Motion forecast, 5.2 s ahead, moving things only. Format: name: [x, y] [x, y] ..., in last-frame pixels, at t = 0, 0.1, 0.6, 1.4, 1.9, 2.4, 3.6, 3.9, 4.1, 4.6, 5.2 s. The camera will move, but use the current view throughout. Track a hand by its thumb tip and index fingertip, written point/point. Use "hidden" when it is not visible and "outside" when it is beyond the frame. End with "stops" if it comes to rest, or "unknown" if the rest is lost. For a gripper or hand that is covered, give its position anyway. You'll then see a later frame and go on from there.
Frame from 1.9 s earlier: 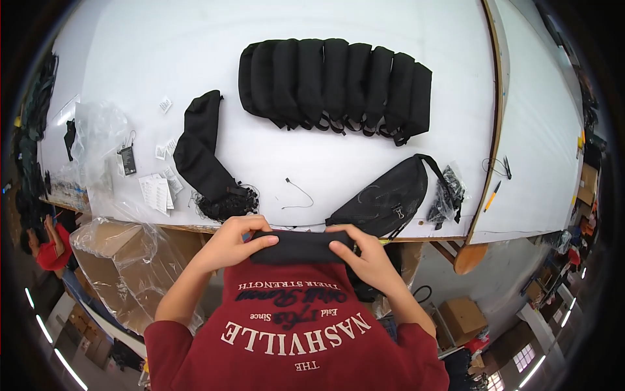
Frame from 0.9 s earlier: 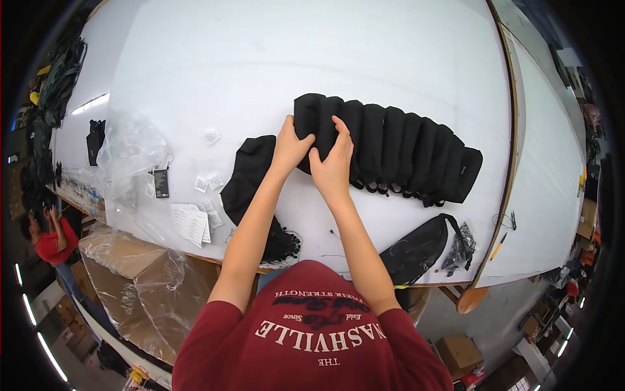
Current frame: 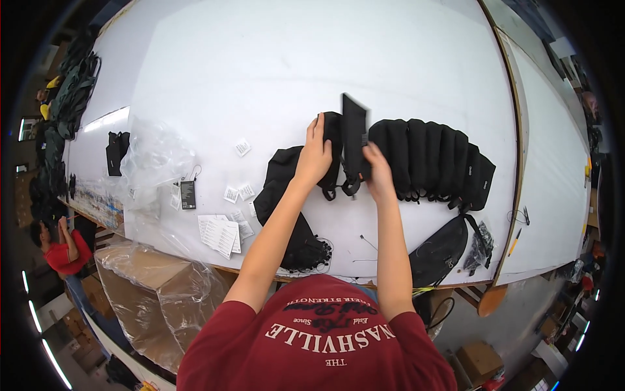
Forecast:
black pouch: [354, 142] [341, 147] [342, 152] [344, 154] [340, 155] [347, 156] [342, 153] stops
black pouch: [379, 149] [379, 149] [380, 151] [363, 153] [354, 153] [364, 153] [350, 150] stops
black pouch: [396, 156] [396, 156] [396, 156] [393, 154] [367, 156] [374, 158] [364, 153] [367, 152] [361, 151] stops
black pouch: [417, 156] [417, 156] [417, 156] [417, 156] [417, 156] [417, 156] [382, 153] [384, 152] [378, 151] stops
black pouch: [434, 157] [434, 157] [434, 157] [434, 157] [434, 157] [434, 157] [420, 146] [399, 155] [399, 154] stops
black pouch: [447, 160] [447, 160] [447, 160] [447, 160] [447, 160] [447, 160] [447, 160] [447, 160] [435, 153] [420, 156] [422, 158]
black pouch: [459, 164] [459, 164] [459, 164] [459, 164] [459, 164] [459, 164] [459, 164] [459, 164] [459, 164] [459, 164] [444, 153]
left hand: [330, 140]/[320, 112] [329, 141]/[321, 113] [345, 148]/[326, 122] [360, 153]/[360, 132] [357, 152]/[357, 130] [369, 158]/[368, 133] [380, 162]/[384, 141] [396, 163]/[398, 137] [399, 168]/[405, 147] [407, 167]/[413, 147] [412, 170]/[418, 145]
right hand: [364, 149]/[368, 137] [352, 155]/[358, 143] [359, 173]/[369, 150] [379, 170]/[392, 145] [380, 164]/[387, 146] [379, 155]/[378, 143] [422, 150]/[435, 134] [398, 162]/[401, 144] [402, 168]/[407, 149] [397, 183]/[407, 157] [447, 165]/[453, 153]

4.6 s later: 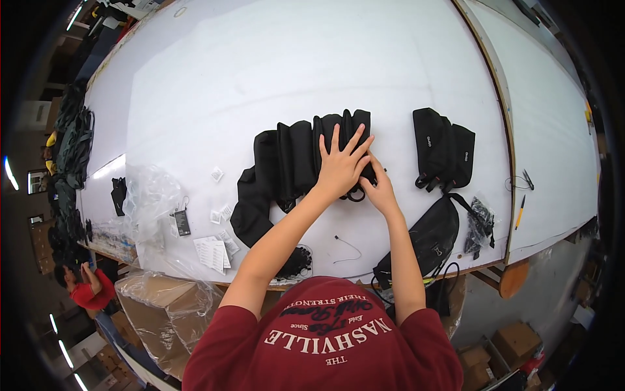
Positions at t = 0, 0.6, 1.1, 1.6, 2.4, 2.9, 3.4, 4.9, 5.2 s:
black pouch: [464, 156] [464, 156] [464, 156] [464, 156] [409, 141] [392, 144] [349, 164] hidden hidden
black pouch: [267, 163] [267, 163] [267, 163] [267, 163] [270, 164] [283, 153] [202, 213] hidden hidden
black pouch: [284, 162] [284, 162] [284, 162] [284, 162] [286, 163] [295, 155] [217, 212] hidden hidden
black pouch: [302, 158] [302, 158] [302, 158] [302, 158] [305, 159] [312, 153] [241, 193] hidden hidden
black pouch: [318, 153] [318, 153] [318, 153] [318, 153] [322, 158] [329, 151] [267, 175] hidden hidden
black pouch: [332, 150] [333, 149] [333, 150] [333, 150] [336, 152] [342, 148] [283, 166] hidden hidden
black pouch: [348, 148] [348, 148] [345, 147] [351, 146] [353, 151] [356, 147] [300, 162] hidden hidden
black pouch: [363, 145] [365, 147] [361, 144] [368, 143] [366, 144] [360, 146] [290, 190] hidden hidden
black pouch: [429, 145] [406, 134] [379, 147] [380, 144] [379, 145] [375, 143] [323, 163] hidden hidden
black pouch: [446, 150] [446, 150] [437, 146] [397, 139] [393, 141] [383, 142] [328, 173] hidden hidden
left hand: [368, 159]/[370, 137] [376, 161]/[375, 134] [383, 161]/[384, 139] [396, 158]/[399, 135] [263, 170]/[249, 162] [319, 165]/[297, 147] [264, 206]/[245, 169] [225, 288]/[233, 283] [233, 287]/[240, 286]
right hand: [366, 177]/[371, 148] [419, 146]/[422, 131] [411, 149]/[423, 135] [395, 159]/[410, 141] [412, 155]/[408, 142] [374, 165]/[384, 150] [340, 183]/[356, 144] [218, 270]/[217, 250] [230, 263]/[229, 247]

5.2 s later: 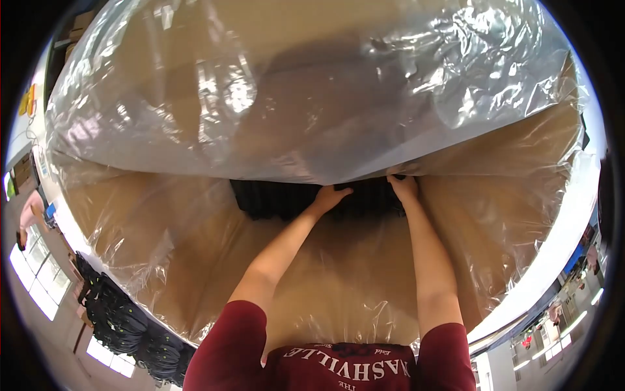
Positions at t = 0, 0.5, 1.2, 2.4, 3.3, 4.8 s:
left hand: [353, 191]/[338, 177] [335, 179]/[326, 163] [332, 181]/[317, 175] [275, 125]/[262, 114] [265, 138]/[259, 128] [248, 309]/[237, 282]
right hand: [385, 175]/[401, 164] [369, 160]/[381, 149] [377, 160]/[389, 149] [386, 107]/[387, 102] [343, 109]/[349, 101] [513, 327]/[525, 316]

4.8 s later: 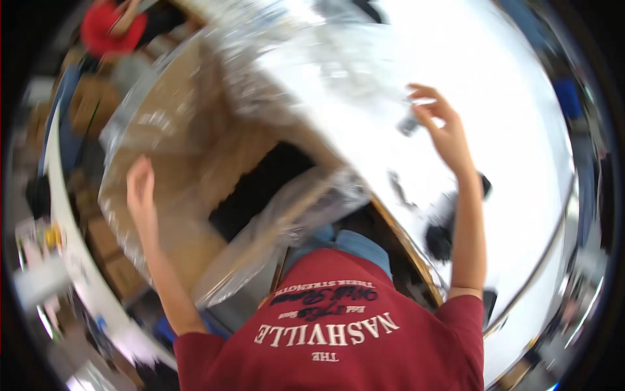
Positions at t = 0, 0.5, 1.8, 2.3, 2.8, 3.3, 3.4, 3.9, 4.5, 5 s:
bunch of black pouches: hidden hidden [372, 309] [360, 285] [364, 289] [371, 310] [378, 316] [432, 318] [463, 156] [446, 123]
left hand: [146, 175]/[143, 166] [449, 236]/[448, 230] [385, 307]/[393, 307] [391, 287]/[395, 271] [381, 302]/[378, 287] [391, 325]/[393, 314] [394, 329]/[395, 317] [460, 326]/[463, 314] [487, 132]/[467, 126] [440, 76]/[417, 75]
right hand: [410, 109]/[405, 91] [494, 253]/[494, 246] [354, 316]/[350, 311] [341, 295]/[336, 278] [351, 295]/[350, 286] [358, 309]/[358, 302] [363, 321]/[363, 316] [411, 345]/[408, 335] [479, 168]/[471, 167] [490, 198]/[471, 195]

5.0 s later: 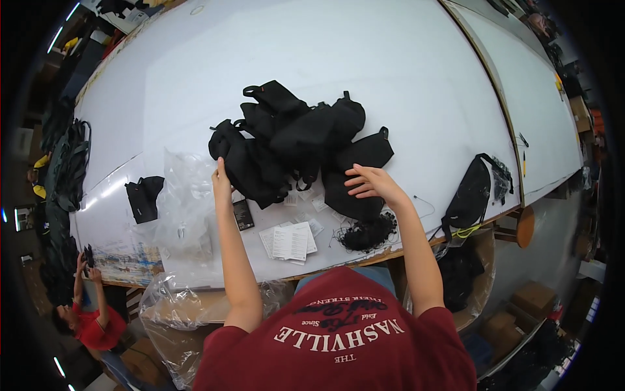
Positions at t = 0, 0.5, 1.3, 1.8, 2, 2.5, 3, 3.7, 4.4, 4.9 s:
bunch of black pouches: [283, 142] [248, 159] stops
bunch of black pouches: hidden hidden [432, 261] [438, 277] [446, 277] [475, 257] [354, 128] [295, 122] [327, 127] [327, 127]
left hand: [220, 158]/[223, 165] [466, 231]/[469, 227] [453, 255]/[445, 237] [455, 274]/[449, 267] [457, 273]/[454, 265] [470, 252]/[468, 240] [314, 150]/[304, 131] [229, 167]/[213, 166] [357, 290]/[356, 297] [365, 307]/[369, 300]
right hand: [357, 163]/[349, 174] [484, 257]/[478, 247] [425, 287]/[415, 282] [435, 286]/[430, 278] [446, 287]/[442, 279] [473, 287]/[471, 276] [385, 143]/[379, 138] [355, 133]/[368, 126] [467, 197]/[483, 197] [423, 162]/[425, 155]

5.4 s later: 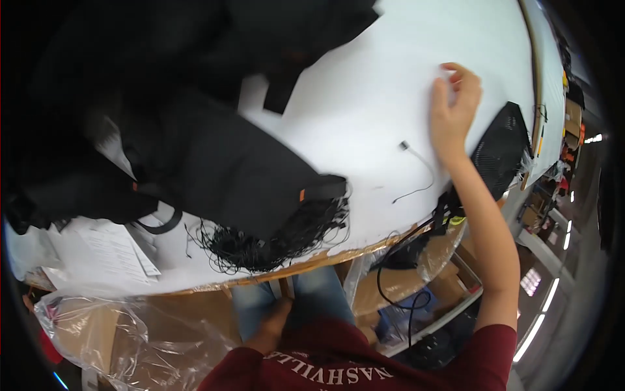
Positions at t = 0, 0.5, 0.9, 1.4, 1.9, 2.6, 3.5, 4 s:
black and white hang tag: hidden hidden hidden hidden [127, 245] [139, 192] [200, 363] [232, 354]
black tag string: hidden hidden hidden hidden hidden [191, 323] [218, 370] [239, 334]
left hand: [299, 285]/[301, 280] [282, 276]/[281, 277] [264, 227]/[264, 213] [252, 230]/[253, 213] [257, 235]/[256, 219] [164, 208]/[102, 180] [210, 360]/[196, 361] [220, 364]/[227, 357]
right hand: [447, 85]/[451, 71] [451, 98]/[457, 86] [437, 93]/[444, 80] [440, 79]/[446, 69] [250, 202]/[244, 189] [189, 319]/[195, 316] [227, 373]/[232, 370] [244, 335]/[245, 333]

